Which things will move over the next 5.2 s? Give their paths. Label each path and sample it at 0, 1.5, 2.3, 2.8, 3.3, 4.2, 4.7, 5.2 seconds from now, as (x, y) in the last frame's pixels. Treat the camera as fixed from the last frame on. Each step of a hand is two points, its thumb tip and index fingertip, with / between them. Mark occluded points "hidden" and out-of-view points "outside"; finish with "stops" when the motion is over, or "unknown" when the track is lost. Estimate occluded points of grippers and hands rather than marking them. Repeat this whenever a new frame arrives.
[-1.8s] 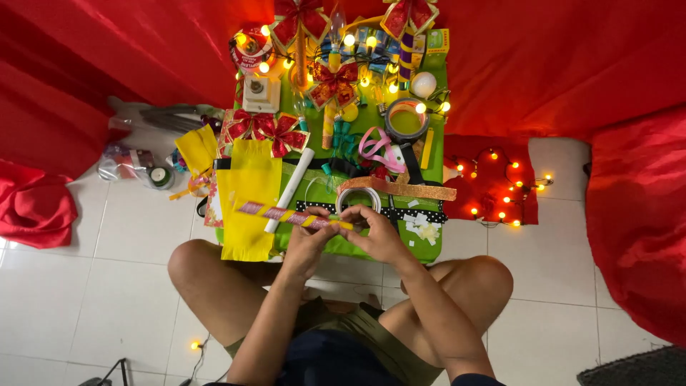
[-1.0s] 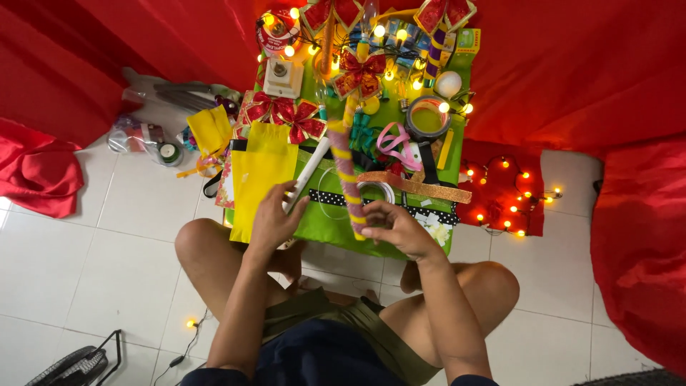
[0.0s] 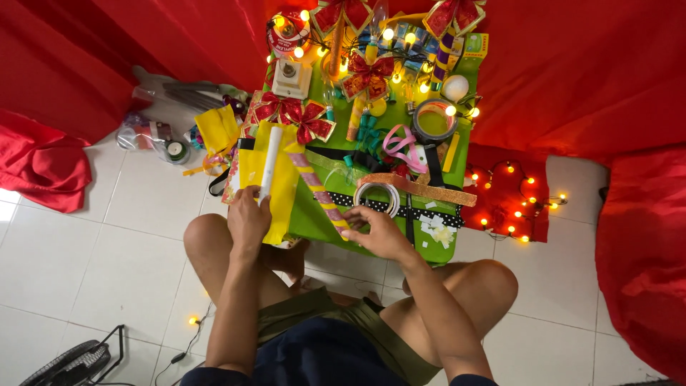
yellow tube wrapped in pink glitter ribbon: (318, 191) (319, 208) stops
white tape roll: (376, 199) (375, 200) (361, 206) (365, 218) (375, 195) (368, 199) (371, 212) (377, 226)
left hand: (268, 200)/(258, 192) (322, 211)/(328, 204) (353, 241)/(348, 211) (343, 243)/(345, 220) (346, 214)/(342, 195) (349, 208)/(347, 207) (349, 216)/(349, 210) (360, 248)/(370, 213)
right hand: (344, 235)/(345, 218) (382, 222)/(376, 216) (371, 231)/(376, 215) (392, 222)/(393, 193) (375, 218)/(379, 200) (367, 221)/(364, 205) (377, 228)/(370, 208) (412, 223)/(412, 208)

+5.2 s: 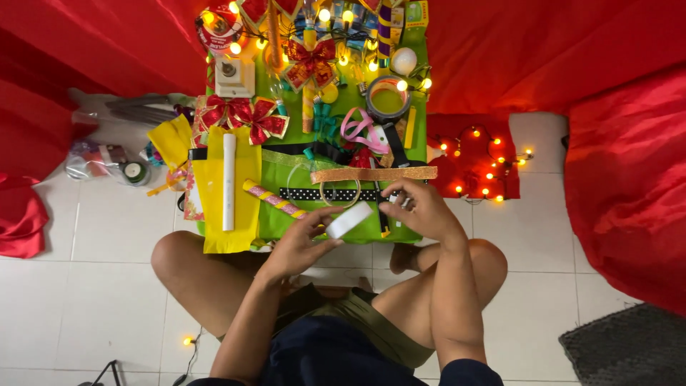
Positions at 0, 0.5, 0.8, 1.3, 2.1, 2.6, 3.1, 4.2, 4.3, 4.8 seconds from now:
white tape roll: (348, 221) (306, 196) (304, 196) (306, 196) (303, 199) (305, 198) (314, 203) stops
small black scissors: (383, 211) (389, 201) (388, 199) (392, 199) (383, 222) (365, 232) (358, 234) (361, 232) (360, 231) (354, 230)
left hand: (338, 244)/(342, 208) (320, 216)/(313, 202) (318, 216)/(310, 202) (322, 219)/(313, 205) (305, 213)/(310, 213) (306, 216)/(310, 213) (322, 231)/(325, 222) (332, 231)/(330, 225) (332, 231)/(328, 227) (327, 228)/(321, 229)
right hand: (387, 210)/(385, 195) (386, 214)/(395, 206) (386, 214)/(397, 201) (398, 213)/(399, 201) (418, 227)/(400, 218) (389, 235)/(381, 227) (384, 237)/(376, 229) (380, 233)/(371, 225) (377, 233)/(369, 225) (371, 231)/(363, 224)

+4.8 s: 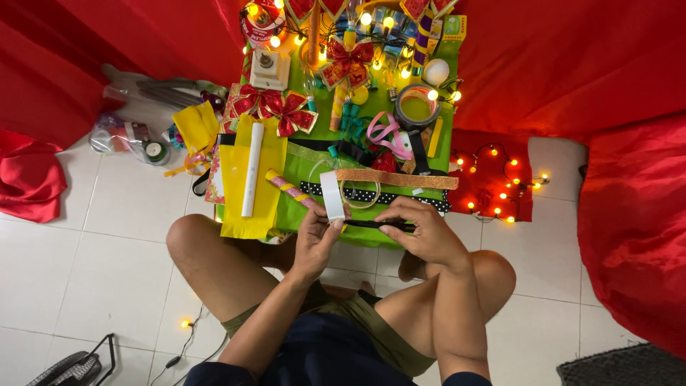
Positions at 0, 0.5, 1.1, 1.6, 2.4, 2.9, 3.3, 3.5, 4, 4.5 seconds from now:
white tape roll: (332, 196) (332, 197) (328, 194) (323, 192) (302, 179) (301, 159) (293, 145) (290, 149) (293, 155) (293, 155)
small black scissors: (372, 224) (371, 224) (370, 221) (371, 220) (403, 188) (387, 198) (384, 198) (383, 197) (389, 204) (389, 204)
small piece of white tape: hidden hidden hidden hidden hidden (363, 189) (359, 185) (360, 185) (343, 207) (343, 216)
left hand: (339, 222)/(333, 223) (341, 220)/(335, 221) (337, 218)/(330, 220) (332, 217)/(325, 219) (312, 199)/(311, 190) (317, 178)/(307, 171) (314, 167)/(305, 156) (312, 167)/(304, 155) (340, 217)/(339, 197) (344, 223)/(342, 202)
right hand: (383, 229)/(376, 222) (382, 230)/(374, 222) (385, 228)/(376, 220) (384, 227)/(376, 219) (416, 204)/(413, 191) (398, 208)/(390, 194) (392, 200)/(386, 188) (388, 199)/(384, 188) (347, 218)/(346, 203) (350, 220)/(347, 209)

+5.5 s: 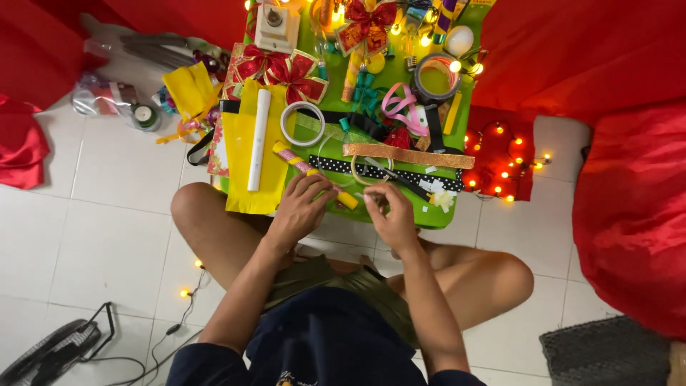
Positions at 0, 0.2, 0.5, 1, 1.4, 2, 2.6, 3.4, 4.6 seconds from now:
small piece of white tape: (364, 196) (360, 209) (344, 212) (326, 201) (328, 214) (327, 219) (324, 222) (321, 199) (321, 200)
left hand: (325, 196)/(335, 192) (323, 195)/(331, 191) (324, 195)/(334, 185) (322, 208)/(328, 200) (337, 227)/(334, 220) (332, 230)/(334, 223) (331, 234)/(334, 222) (325, 218)/(327, 215) (323, 215)/(326, 207)
right hand: (365, 197)/(363, 191) (369, 211)/(368, 205) (353, 215)/(356, 209) (345, 209)/(349, 208) (346, 224)/(350, 221) (344, 234)/(349, 226) (343, 232)/(342, 231) (344, 211)/(337, 207) (345, 211)/(337, 207)

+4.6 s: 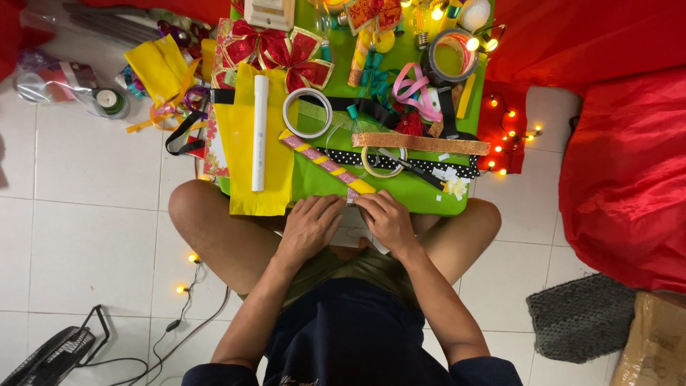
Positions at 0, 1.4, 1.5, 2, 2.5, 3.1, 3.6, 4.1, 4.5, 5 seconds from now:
yellow tube wrapped in pink glitter ribbon: (327, 164) (327, 164) (327, 164) (327, 164) (327, 164) (327, 164) (322, 158) (329, 165) (362, 175) (351, 186)
small piece of white tape: (350, 200) (355, 200) (357, 201) (358, 200) (354, 199) (354, 199) (354, 199) (362, 194) (381, 178) (412, 152)
left hand: (341, 210)/(345, 202) (346, 210)/(347, 202) (346, 210)/(348, 202) (343, 209)/(353, 199) (348, 208)/(352, 198) (345, 209)/(352, 194) (332, 176)/(352, 171) (351, 172)/(356, 171) (372, 179)/(374, 152) (358, 181)/(349, 159)
right hand: (361, 203)/(353, 200) (362, 213)/(358, 203) (361, 213)/(358, 199) (361, 214)/(357, 196) (367, 225)/(372, 200) (373, 212)/(374, 198) (380, 187)/(379, 175) (407, 177)/(409, 168) (427, 167)/(415, 123) (377, 162)/(378, 135)

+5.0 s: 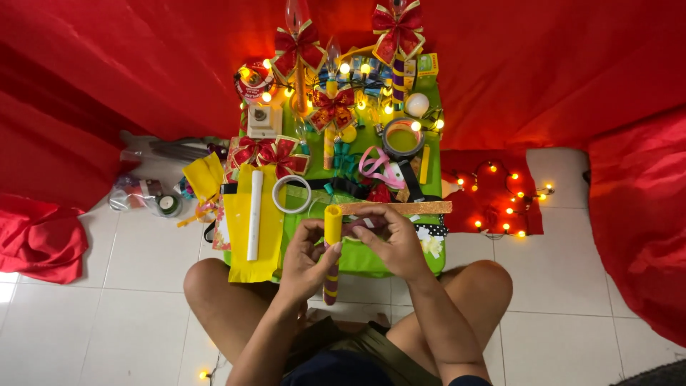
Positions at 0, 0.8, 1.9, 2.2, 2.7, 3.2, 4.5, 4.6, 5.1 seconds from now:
yellow tube wrapped in pink glitter ribbon: (332, 255) (321, 258) (324, 250) (324, 253) (318, 254) (316, 261) stops
small piece of white tape: (369, 223) (357, 229) (360, 233) (360, 227) (354, 229) (354, 235) (345, 240) stops
right hand: (350, 234)/(351, 214) (357, 238)/(357, 230) (360, 227)/(352, 231) (373, 222)/(348, 221) (349, 235)/(350, 249) (358, 237)/(356, 224) (352, 244)/(349, 238) (352, 245)/(346, 238) (348, 246)/(343, 234)

